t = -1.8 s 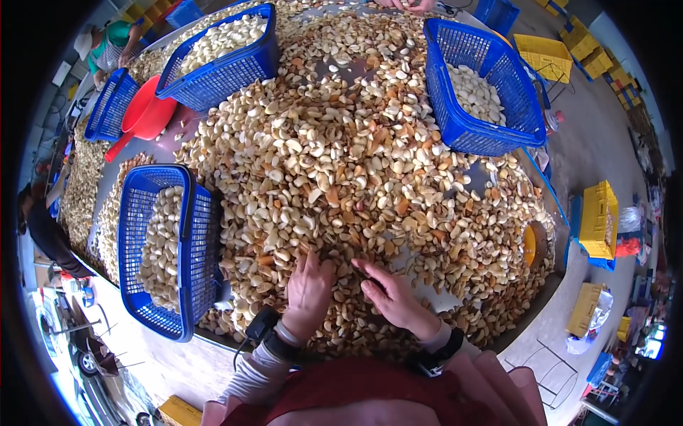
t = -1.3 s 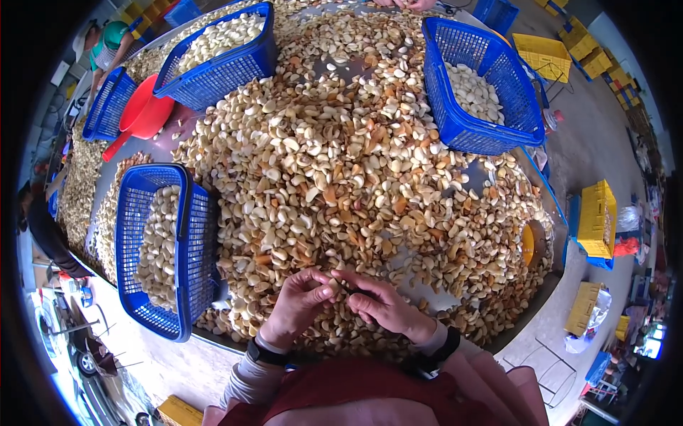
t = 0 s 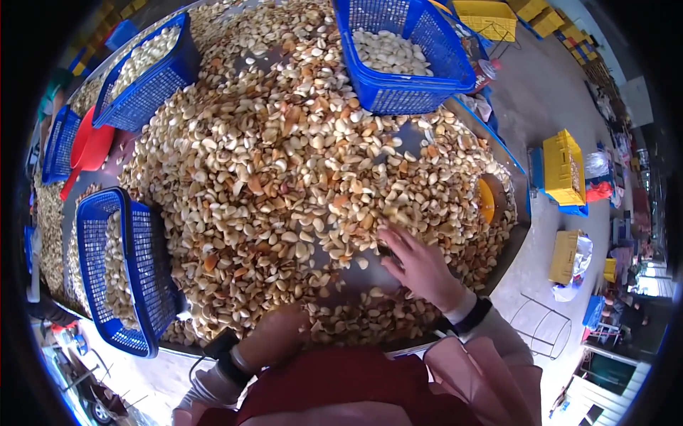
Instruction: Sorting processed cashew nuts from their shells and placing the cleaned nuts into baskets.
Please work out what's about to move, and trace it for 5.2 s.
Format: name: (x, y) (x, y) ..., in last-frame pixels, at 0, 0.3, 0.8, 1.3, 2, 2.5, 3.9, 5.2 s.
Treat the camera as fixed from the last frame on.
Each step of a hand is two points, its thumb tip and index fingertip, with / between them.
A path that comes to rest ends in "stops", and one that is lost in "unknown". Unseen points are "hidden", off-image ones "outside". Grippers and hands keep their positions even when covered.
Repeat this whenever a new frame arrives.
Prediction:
small black-handled knife: (386, 251) (385, 255) (383, 261) (352, 272) (354, 271) (373, 229) (305, 257) (362, 239)
left hand: (304, 327)/(305, 324) (329, 271)/(332, 262) (330, 263)/(326, 256) (336, 267)/(336, 259) (335, 280)/(329, 271) (325, 235)/(323, 226) (281, 247)/(292, 239) (300, 237)/(301, 229)
right hand: (387, 261)/(387, 227) (441, 197)/(448, 177) (376, 271)/(373, 245) (353, 285)/(347, 240) (348, 281)/(337, 247) (357, 232)/(357, 215) (311, 264)/(294, 231) (355, 238)/(354, 212)

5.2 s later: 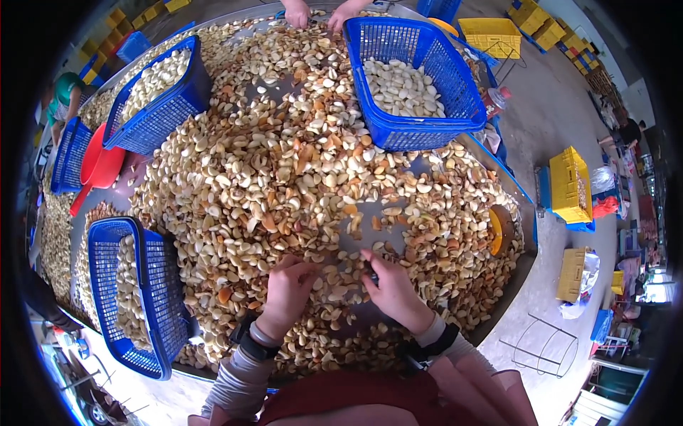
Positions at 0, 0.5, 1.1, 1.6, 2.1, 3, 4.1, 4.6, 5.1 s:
small black-handled knife: (371, 274) (351, 273) (239, 189) (309, 244) (368, 286) (313, 311) (329, 301) (322, 304) (328, 302)
left hand: (311, 271)/(313, 264) (325, 294)/(326, 285) (276, 272)/(254, 244) (328, 317)/(332, 293) (279, 276)/(285, 261) (293, 305)/(274, 286) (255, 303)/(261, 297) (186, 281)/(184, 259) (305, 288)/(298, 261)
right hand: (365, 273)/(364, 248) (346, 284)/(349, 282) (188, 181)/(193, 168) (389, 276)/(361, 265) (364, 295)/(354, 269) (309, 316)/(296, 288) (325, 311)/(316, 287) (317, 312)/(308, 288) (322, 313)/(314, 290)

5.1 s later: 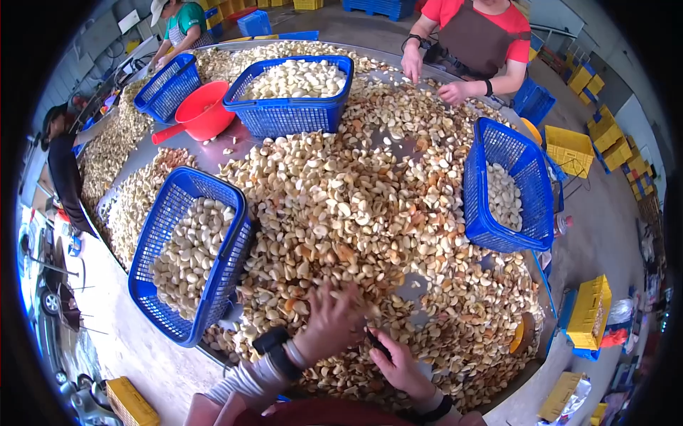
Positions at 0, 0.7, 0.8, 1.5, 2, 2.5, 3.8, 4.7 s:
small black-handled knife: (379, 345) (411, 351) (415, 352) (390, 348) (394, 346) (394, 360) (389, 358) (397, 367)
left hand: (357, 326)/(364, 302) (330, 314)/(333, 312) (343, 318)/(349, 315) (373, 280)/(374, 268) (366, 313)/(370, 307) (346, 323)/(350, 318) (374, 347)/(377, 338) (368, 341)/(373, 328)
right hand: (371, 352)/(371, 331) (403, 353)/(404, 327) (398, 351)/(405, 322) (383, 353)/(382, 327) (384, 349)/(383, 328) (385, 363)/(387, 343) (380, 365)/(388, 326) (398, 352)/(378, 334)

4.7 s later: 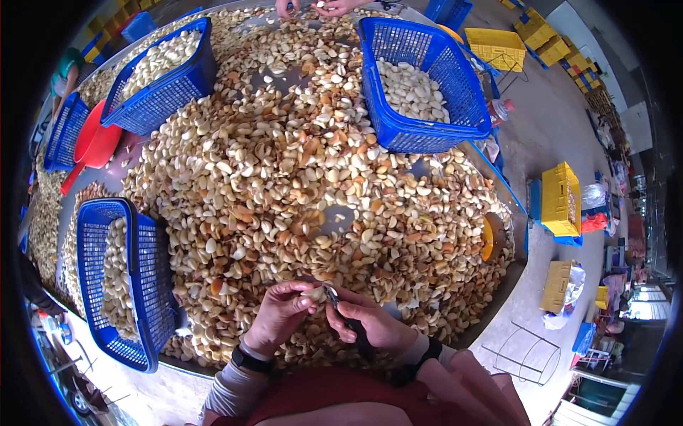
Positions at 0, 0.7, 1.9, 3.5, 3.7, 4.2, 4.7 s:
small black-handled knife: (350, 319) (386, 286) (346, 240) (281, 227) (284, 269) (327, 274) (275, 260)
left hand: (306, 300)/(307, 284) (364, 253)/(365, 250) (308, 257)/(319, 253) (94, 293)/(84, 278) (193, 303)/(191, 281) (217, 247)/(212, 232) (209, 247)/(205, 244)
right hand: (342, 303)/(317, 288) (386, 292)/(388, 267) (358, 244)/(356, 231) (287, 236)/(286, 218) (289, 279)/(278, 254) (321, 283)/(313, 250) (272, 266)/(273, 248)

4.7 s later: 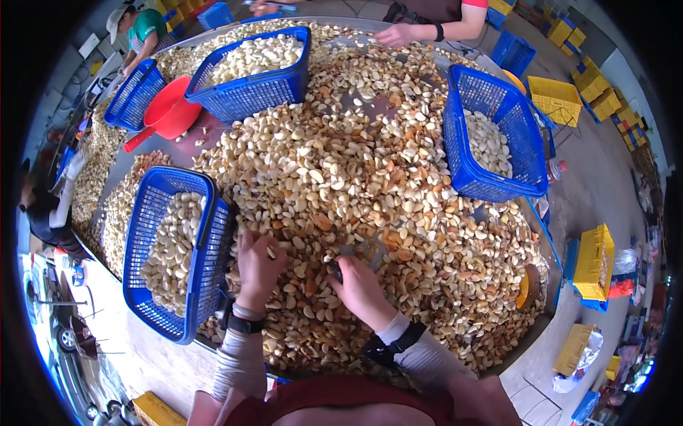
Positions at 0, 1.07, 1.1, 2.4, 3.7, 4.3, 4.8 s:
small black-handled knife: (336, 271) (347, 309) (347, 309) (347, 316) (361, 333) (340, 312) (378, 327)
left hand: (275, 245)/(272, 241) (329, 300)/(334, 286) (329, 301)/(333, 287) (288, 294)/(283, 284) (271, 254)/(263, 245) (318, 304)/(317, 288) (281, 291)/(283, 290)
right hand: (332, 275)/(337, 260) (346, 316)/(340, 274) (346, 317)/(340, 275) (338, 318)/(326, 294) (342, 314)/(328, 296) (333, 320)/(336, 277) (368, 301)/(359, 282)

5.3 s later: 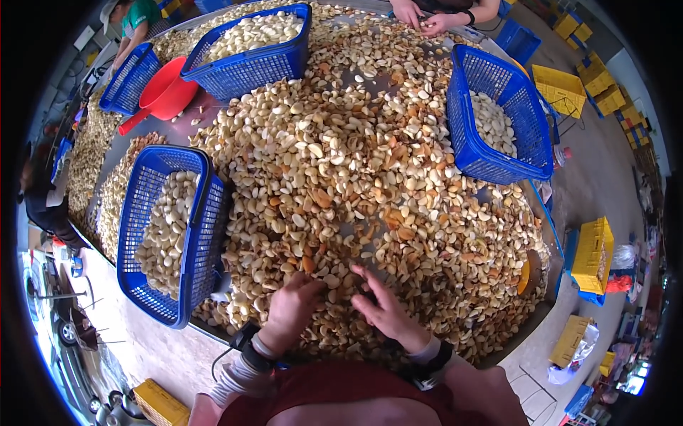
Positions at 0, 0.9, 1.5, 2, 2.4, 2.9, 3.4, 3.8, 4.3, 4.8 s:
small black-handled knife: (369, 295) (348, 283) (360, 280) (371, 308) (372, 302) (373, 294) (364, 303) (382, 317) (381, 312) (386, 279)
pale cashew nut: hidden hidden (324, 277) (337, 286) (342, 286) (348, 286) (343, 296) (299, 286) hidden hidden
left hand: (322, 299)/(322, 284) (329, 291)/(331, 284) (321, 265)/(328, 267) (328, 279)/(333, 285) (321, 281)/(329, 275) (341, 288)/(351, 287) (345, 298)/(346, 298) (290, 292)/(292, 286) (310, 298)/(318, 294) (316, 277)/(318, 270)
right hand: (352, 297)/(356, 260) (348, 295)/(352, 262) (356, 288)/(357, 258) (362, 284)/(352, 260) (358, 286)/(360, 272) (353, 303)/(360, 257) (358, 312)/(343, 281) (370, 286)/(355, 270) (367, 286)/(358, 265) (371, 279)/(373, 255)

